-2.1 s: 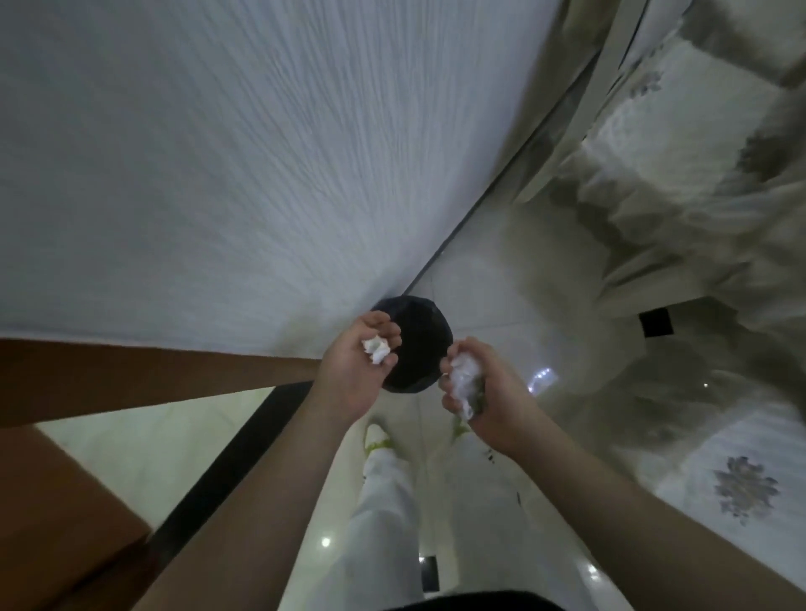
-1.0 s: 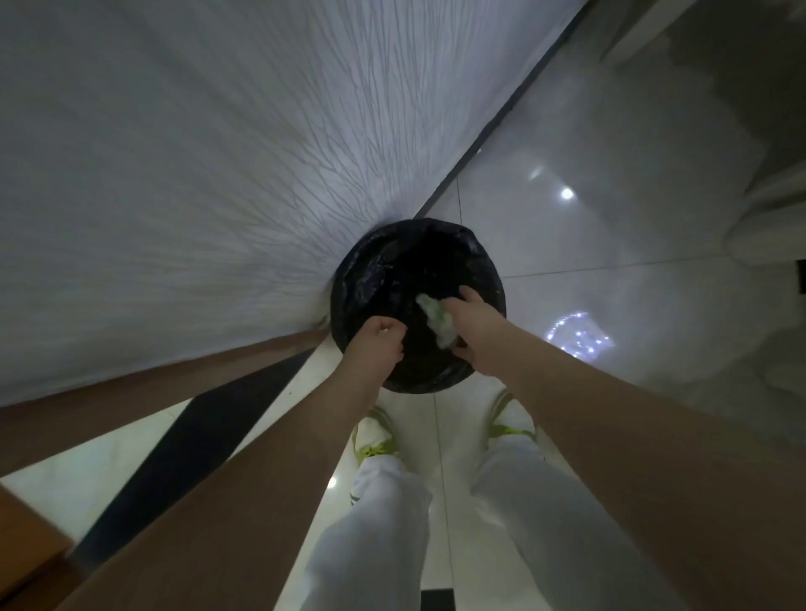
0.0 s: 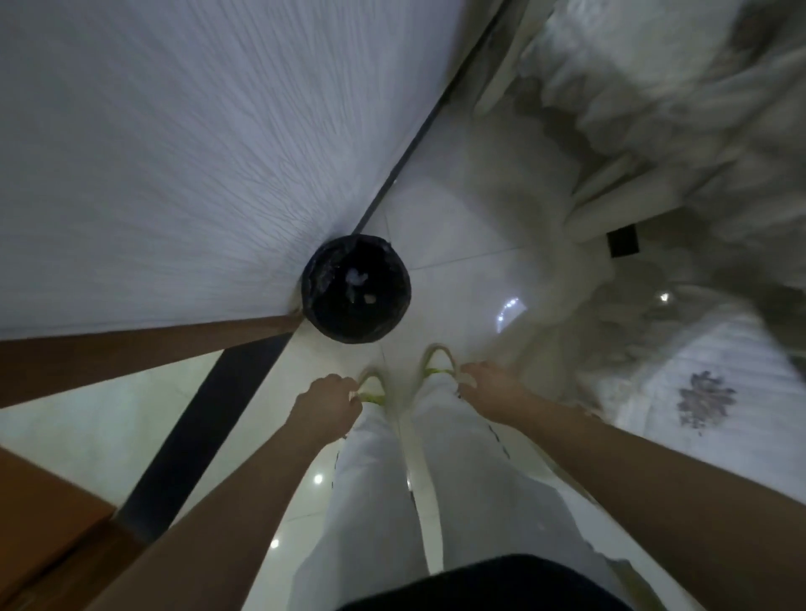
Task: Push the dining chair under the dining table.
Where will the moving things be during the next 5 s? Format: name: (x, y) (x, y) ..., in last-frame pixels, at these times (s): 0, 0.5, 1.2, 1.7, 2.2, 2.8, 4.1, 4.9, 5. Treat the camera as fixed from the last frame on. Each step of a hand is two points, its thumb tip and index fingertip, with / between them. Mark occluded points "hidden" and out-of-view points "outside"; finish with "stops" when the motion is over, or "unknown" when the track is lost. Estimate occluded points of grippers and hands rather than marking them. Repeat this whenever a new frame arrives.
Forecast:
dining chair with quilted cream cover: (693, 435) (693, 435) (693, 435) outside outside outside outside outside outside
left hand: (357, 392)/(355, 382) (448, 439)/(448, 412) outside outside outside outside outside outside outside
right hand: (461, 381)/(464, 363) (561, 497)/(576, 461) outside outside outside outside outside outside outside

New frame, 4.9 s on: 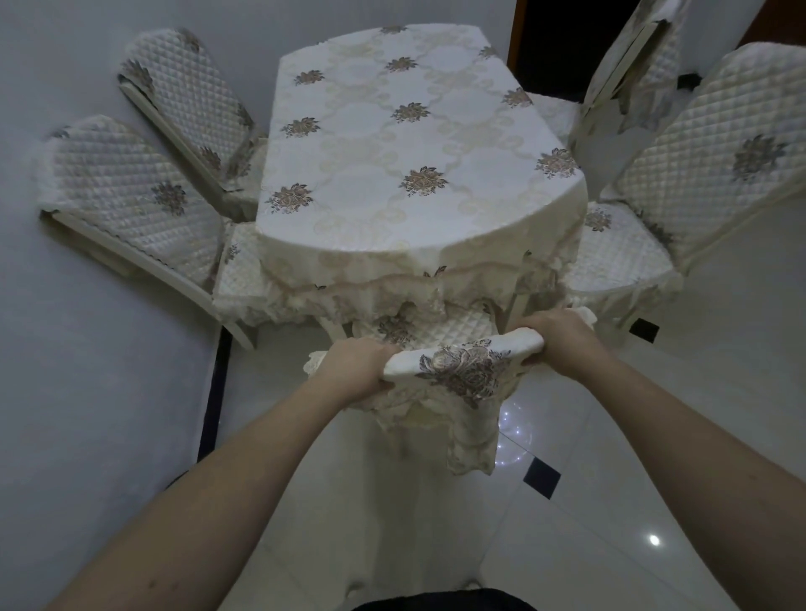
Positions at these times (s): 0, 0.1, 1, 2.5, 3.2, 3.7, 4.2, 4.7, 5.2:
dining chair with quilted cream cover: (447, 378) (451, 380) (435, 376) (450, 373) (441, 374) (510, 321) stops
left hand: (391, 373)/(392, 359) (393, 375)/(393, 361) (370, 358)/(376, 347) (388, 357)/(391, 345) (488, 343)/(477, 331) (673, 349)/(665, 313) outside outside outside
right hand: (521, 358)/(513, 338) (522, 363)/(513, 343) (500, 357)/(493, 337) (508, 351)/(500, 328) (568, 349)/(567, 318) outside outside outside outside

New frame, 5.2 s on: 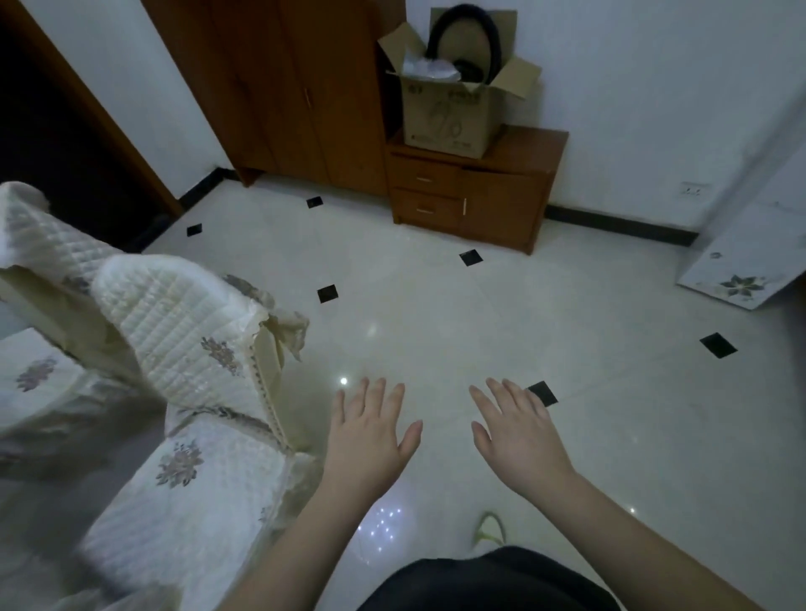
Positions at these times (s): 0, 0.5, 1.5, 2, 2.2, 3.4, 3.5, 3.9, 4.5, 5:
dining chair with quilted cream cover: (214, 409) (214, 409) (214, 409) (214, 409) (214, 409) (228, 398) (223, 391) (204, 372) (170, 390) (155, 406)
left hand: (412, 428)/(392, 404) (386, 310)/(371, 305) (296, 207)/(283, 214) (217, 213)/(193, 217) (195, 246)/(170, 257) (209, 292)/(201, 302) (209, 292)/(200, 306) (194, 286)/(192, 288) (139, 283)/(134, 295) (107, 303)/(100, 315)
right hand: (479, 427)/(481, 403) (428, 303)/(430, 293) (323, 176)/(320, 179) (222, 204)/(209, 209) (193, 234)/(162, 233) (126, 273)/(136, 285) (123, 264)/(132, 275) (111, 244)/(116, 255) (80, 268)/(78, 278) (52, 290)/(49, 303)

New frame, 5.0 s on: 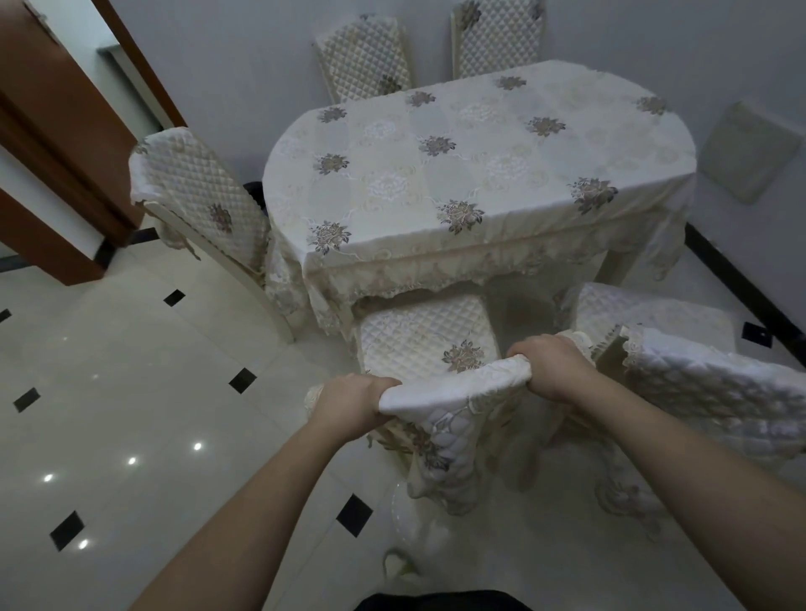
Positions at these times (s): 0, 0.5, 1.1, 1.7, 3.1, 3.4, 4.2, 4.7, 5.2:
dining chair with quilted cream cover: (443, 397) (435, 378) (425, 353) (426, 340) (421, 343) (420, 337) (426, 351) (415, 344) (415, 344)
dining chair with quilted cream cover: (686, 384) (686, 384) (686, 384) (686, 384) (686, 384) (686, 384) (686, 384) (686, 384) (660, 385)
left hand: (398, 402)/(400, 390) (383, 379)/(387, 374) (376, 352)/(381, 345) (378, 334)/(382, 327) (379, 322)/(386, 315) (376, 331)/(367, 314) (382, 345)/(380, 313) (576, 397)/(592, 349) (734, 432)/(757, 365)
right hand: (519, 370)/(506, 361) (500, 365)/(491, 357) (484, 331)/(473, 319) (483, 307)/(469, 297) (481, 301)/(467, 290) (486, 300)/(473, 289) (587, 407)/(599, 361) (765, 472)/(796, 414) outside

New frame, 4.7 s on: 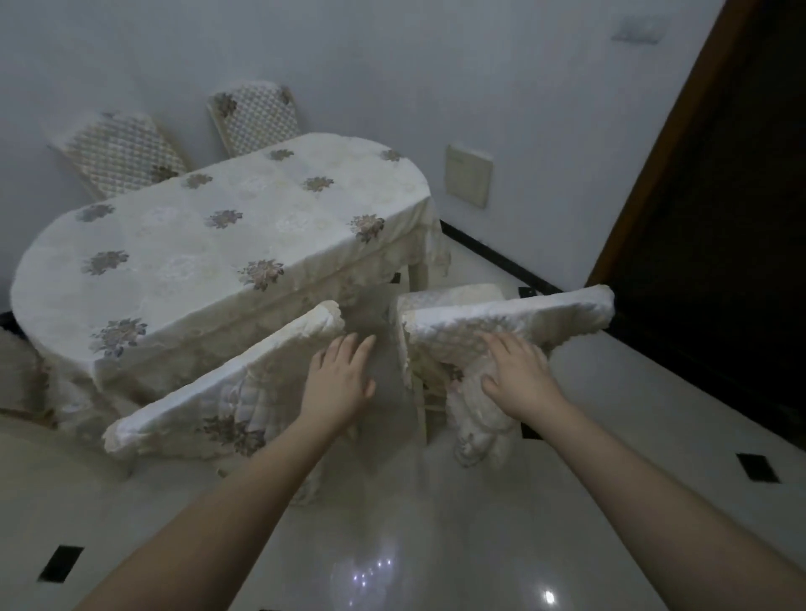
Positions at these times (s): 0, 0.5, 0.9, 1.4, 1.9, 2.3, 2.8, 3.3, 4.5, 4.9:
dining chair with quilted cream cover: (485, 346) (467, 351) (469, 362) (467, 374) (440, 376) (426, 380) (421, 361) (405, 347) (404, 324) (403, 321)
left hand: (370, 379)/(368, 338) (477, 355)/(471, 306) (449, 336)/(448, 305) (446, 323)/(444, 322) (435, 332)/(429, 331) (426, 341)/(419, 340) (424, 318)/(416, 315) (402, 305)/(399, 301) (372, 281)/(368, 279) (370, 283)/(368, 279)
right hand: (483, 369)/(484, 325) (590, 340)/(588, 298) (558, 319)/(555, 277) (550, 305)/(546, 304) (538, 298)/(526, 297) (517, 295)/(502, 294) (500, 275)/(487, 271) (476, 266)/(467, 260) (445, 247)/(436, 246) (449, 248)/(437, 246)

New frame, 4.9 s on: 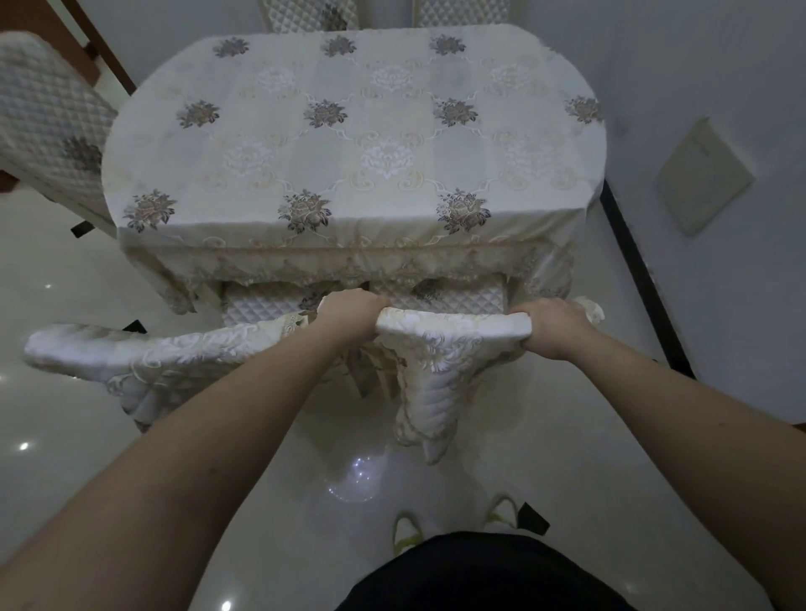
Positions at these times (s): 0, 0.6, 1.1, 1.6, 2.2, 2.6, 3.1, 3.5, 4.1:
left hand: (376, 323)/(381, 313) (309, 365)/(291, 300) (298, 356)/(286, 314) (300, 352)/(285, 323) (300, 335)/(291, 313) (304, 341)/(297, 299) (416, 344)/(405, 287) (613, 403)/(610, 342) outside
right hand: (518, 339)/(506, 322) (390, 333)/(398, 283) (386, 333)/(388, 306) (389, 332)/(389, 304) (390, 333)/(388, 305) (387, 335)/(386, 299) (510, 367)/(521, 315) (686, 440)/(707, 389) outside

